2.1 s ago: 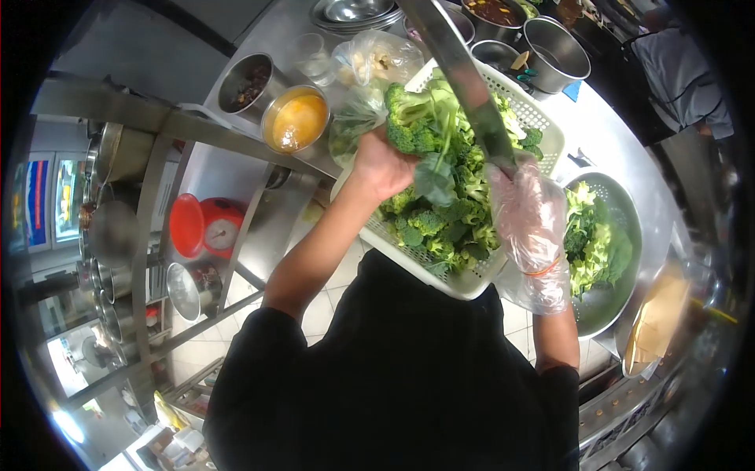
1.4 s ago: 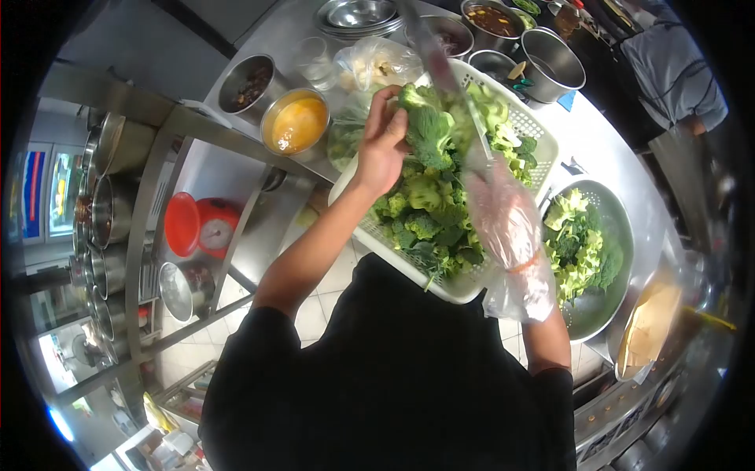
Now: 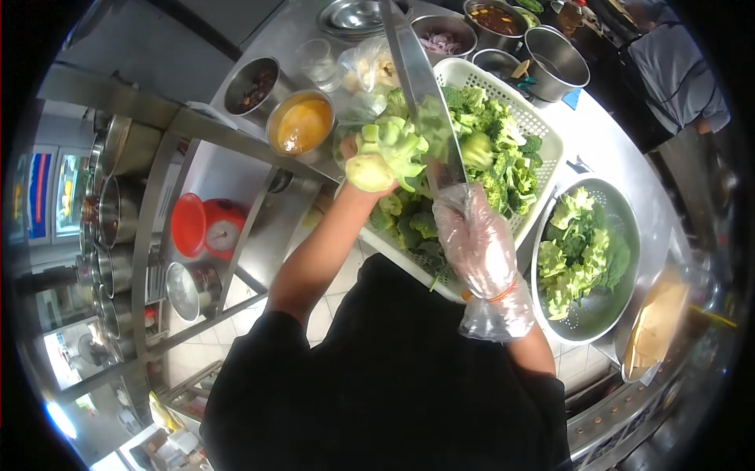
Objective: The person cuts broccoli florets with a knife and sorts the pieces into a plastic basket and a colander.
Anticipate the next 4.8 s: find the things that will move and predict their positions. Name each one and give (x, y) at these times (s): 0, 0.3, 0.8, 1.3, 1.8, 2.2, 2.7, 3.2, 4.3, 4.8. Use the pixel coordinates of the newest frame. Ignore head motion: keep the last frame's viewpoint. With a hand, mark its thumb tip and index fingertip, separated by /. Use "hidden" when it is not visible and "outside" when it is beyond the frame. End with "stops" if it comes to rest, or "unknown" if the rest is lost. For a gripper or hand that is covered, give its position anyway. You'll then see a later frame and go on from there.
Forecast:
large knife with orange handle: (436, 135) (516, 154) (476, 147) (494, 155) (476, 150) (466, 82) (564, 196) (632, 303) (506, 200) (483, 214)
broccoli head: (385, 153) (414, 120) (431, 123) (459, 116) (454, 119) (475, 134) (441, 103) (515, 140) (431, 102) (424, 104)
left hand: (356, 120)/(381, 124) (379, 123)/(404, 91) (425, 145)/(408, 96) (471, 142)/(446, 86) (458, 144)/(444, 91) (478, 154)/(470, 94) (438, 120)/(442, 78) (503, 141)/(526, 125) (414, 103)/(424, 73) (418, 121)/(418, 84)
right hand: (442, 215)/(451, 185) (503, 204)/(508, 183) (477, 212)/(484, 196) (494, 223)/(506, 203) (486, 200)/(497, 176) (477, 182)/(490, 166) (549, 236)/(555, 229) (606, 318)/(619, 306) (512, 265)/(525, 242) (501, 274)/(510, 256)

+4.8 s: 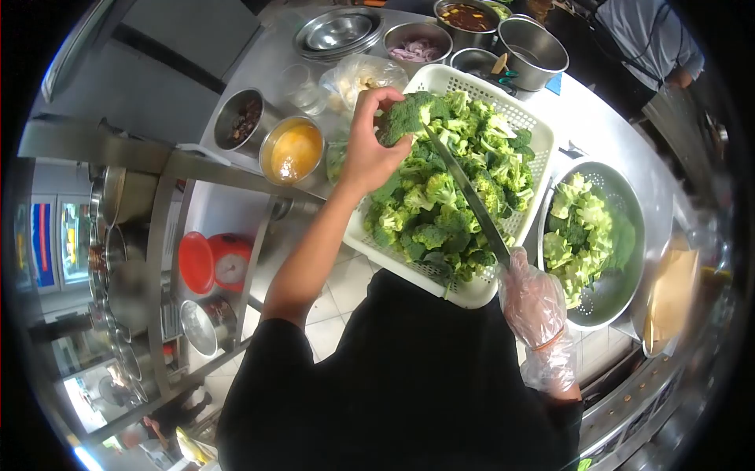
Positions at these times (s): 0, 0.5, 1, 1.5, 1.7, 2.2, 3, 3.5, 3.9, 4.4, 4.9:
large knife with orange handle: (481, 218) (475, 231) (487, 206) (500, 200) (491, 205) (505, 213) (475, 228) (480, 226) (488, 208) (499, 145) (505, 139)
broccoli head: (408, 118) (487, 194) (417, 143) (424, 150) (426, 147) (411, 149) (402, 135) (426, 147) (456, 165) (442, 157) (462, 169)
left hand: (405, 136)/(399, 99) (466, 214)/(490, 200) (404, 134)/(409, 113) (415, 153)/(417, 127) (431, 166)/(431, 119) (396, 144)/(398, 128) (406, 155)/(400, 120) (398, 153)/(424, 144) (435, 154)/(463, 157) (423, 124)/(464, 141) (430, 120)/(490, 140)
right hand: (507, 275)/(513, 256) (479, 261)/(488, 233) (494, 251)/(497, 238) (503, 248)/(509, 232) (503, 256)/(509, 239) (510, 265)/(507, 249) (504, 284)/(510, 261) (502, 267)/(508, 250) (505, 239)/(501, 227) (498, 217)/(515, 188) (489, 211)/(507, 191)

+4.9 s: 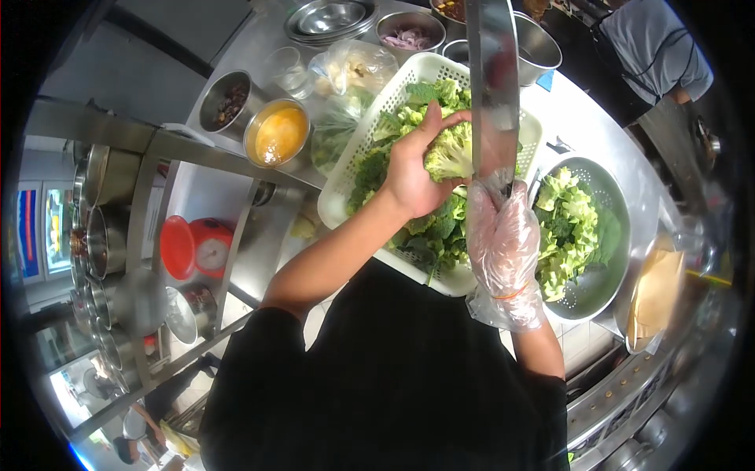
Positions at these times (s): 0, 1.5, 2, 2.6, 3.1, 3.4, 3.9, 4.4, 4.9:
large knife with orange handle: (495, 124) (628, 320) (621, 353) (615, 320) (623, 307) (605, 248) (470, 166) (469, 168) (501, 165)
broccoli head: (451, 153) (611, 237) hidden hidden hidden hidden hidden hidden hidden
broccoli head: (609, 233) (609, 233) (609, 233) (648, 244) (601, 195) (493, 175) (408, 106) (417, 119) (385, 103)
left hand: (420, 102)/(480, 126) (613, 239)/(629, 225) (604, 248)/(623, 218) (634, 279)/(670, 229) (604, 247)/(606, 155) (482, 220)/(457, 124) (413, 151)/(372, 81) (406, 157)/(391, 104) (373, 136)/(374, 122)
right hand: (477, 194)/(496, 175) (615, 337)/(613, 324) (606, 373)/(606, 363) (605, 356)/(611, 345) (596, 343)/(606, 332) (560, 291)/(575, 290) (468, 226)/(478, 216) (457, 213)/(458, 194) (484, 214)/(491, 195)

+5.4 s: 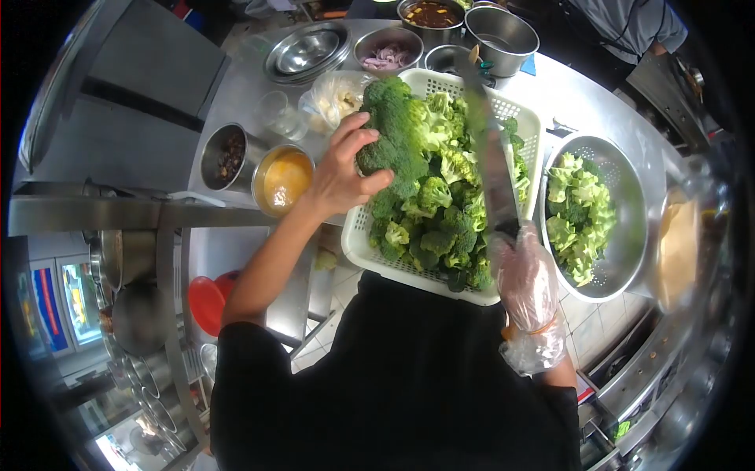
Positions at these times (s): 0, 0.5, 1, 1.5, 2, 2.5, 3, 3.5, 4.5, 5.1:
large knife with orange handle: (498, 188) (480, 210) (494, 196) (522, 189) (409, 148) (433, 142) (441, 142) (462, 153) (479, 128) (501, 154)
broccoli head: (394, 134) (426, 143) (428, 147) (348, 143) (357, 143) (378, 146) (388, 152) (372, 147) (430, 135) (457, 131)
left hand: (385, 170)/(390, 178) (392, 171)/(417, 179) (390, 174)/(427, 188) (314, 185)/(318, 126) (324, 156)/(349, 122) (349, 156)/(370, 125) (368, 157)/(375, 134) (345, 165)/(369, 132) (409, 133)/(404, 105) (446, 122)/(429, 106)
right hand: (489, 254)/(496, 232) (491, 250)/(477, 236) (499, 248)/(496, 220) (511, 238)/(510, 224) (430, 226)/(437, 210) (439, 211)/(443, 184) (443, 203)/(450, 182) (459, 205)/(459, 194) (489, 178)/(491, 155) (496, 177)/(494, 174)

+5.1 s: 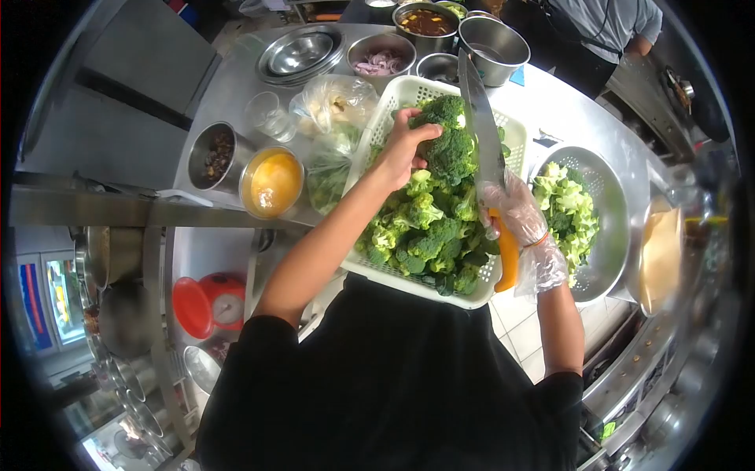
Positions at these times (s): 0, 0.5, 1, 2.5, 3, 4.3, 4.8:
large knife with orange handle: (490, 162) (473, 138) (484, 153) (489, 168) (427, 195) (451, 159) (463, 192)
broccoli head: (448, 139) (438, 137) (442, 137) (383, 147) (390, 219) (395, 176) (395, 199)
left hand: (437, 129)/(420, 113) (423, 123)/(418, 116) (432, 126)/(414, 115) (340, 130)/(380, 115) (392, 149)/(416, 160) (374, 141)/(386, 144) (378, 159)/(390, 158)
right hand: (485, 185)/(482, 182) (470, 180)/(475, 170) (479, 181)/(476, 171) (477, 233)/(486, 213) (464, 251)/(465, 222) (466, 212)/(474, 190) (477, 220)/(465, 215)

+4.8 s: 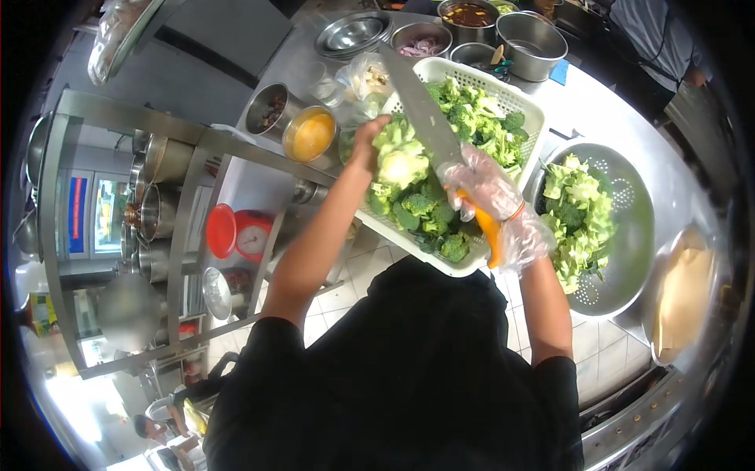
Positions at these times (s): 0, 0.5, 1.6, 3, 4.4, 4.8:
large knife with orange handle: (440, 144) (486, 133) (457, 89) (605, 305) (599, 328) (604, 309)
broccoli head: (400, 157) (388, 145) (407, 82) (612, 214) hidden hidden
left hand: (387, 119)/(401, 121) (356, 157)/(391, 149) (394, 84)/(397, 78) (612, 194)/(633, 200) (616, 259)/(635, 256) (613, 253)/(633, 247)
right hand: (449, 170)/(443, 167) (483, 166)/(482, 159) (457, 140)/(465, 129) (579, 326)/(586, 321) (588, 340)/(586, 333) (597, 320)/(594, 317)

